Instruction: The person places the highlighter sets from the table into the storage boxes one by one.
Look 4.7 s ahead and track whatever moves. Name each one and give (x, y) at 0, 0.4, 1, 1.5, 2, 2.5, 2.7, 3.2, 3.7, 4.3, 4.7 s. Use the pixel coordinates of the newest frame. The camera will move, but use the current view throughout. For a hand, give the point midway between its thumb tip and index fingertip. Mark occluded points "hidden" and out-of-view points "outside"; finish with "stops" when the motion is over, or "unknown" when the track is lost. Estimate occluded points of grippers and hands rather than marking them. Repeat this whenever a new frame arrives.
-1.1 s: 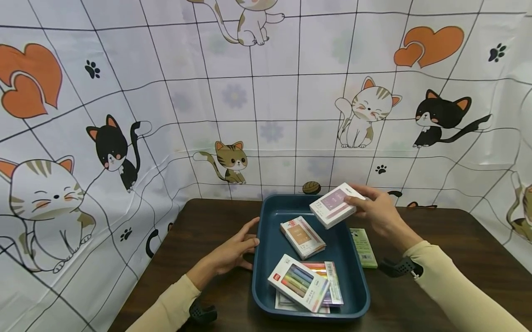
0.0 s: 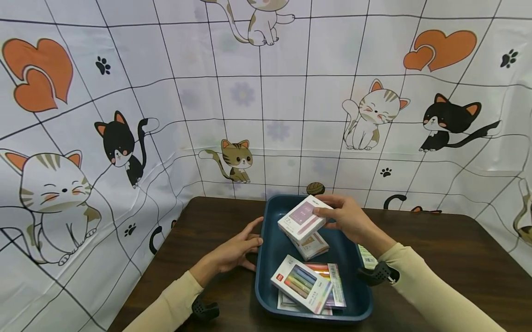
white and purple highlighter box: (304, 219) (296, 227) (297, 228) (297, 230) (300, 239) stops
right hand: (311, 203) (302, 212) (304, 213) (305, 213) (305, 212) (306, 213) (310, 214) unknown

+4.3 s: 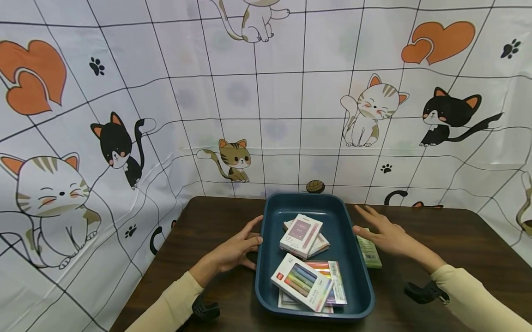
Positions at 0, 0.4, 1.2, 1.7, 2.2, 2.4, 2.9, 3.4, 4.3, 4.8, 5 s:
light green highlighter box: (368, 251) (368, 251) (368, 251) (368, 251) (371, 252) (371, 252) (370, 248) (369, 248) (374, 247) (383, 241) (387, 235)
right hand: (351, 216) (358, 220) (359, 235) (359, 239) (359, 240) (359, 241) (357, 237) (360, 235) (367, 232) (380, 224) (384, 218)

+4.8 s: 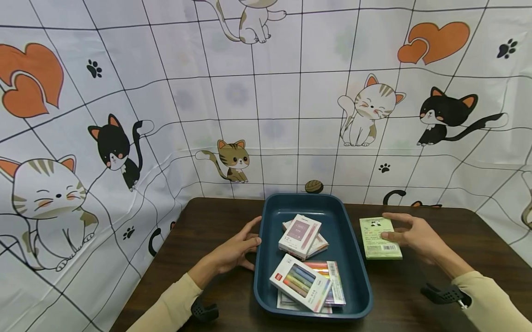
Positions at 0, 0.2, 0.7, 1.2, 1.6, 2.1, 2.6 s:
light green highlighter box: (380, 238) (383, 232) (375, 223) (355, 228) (341, 237) (328, 243) (314, 253)
right hand: (378, 223) (382, 217) (377, 208) (358, 212) (344, 220) (332, 226) (321, 235)

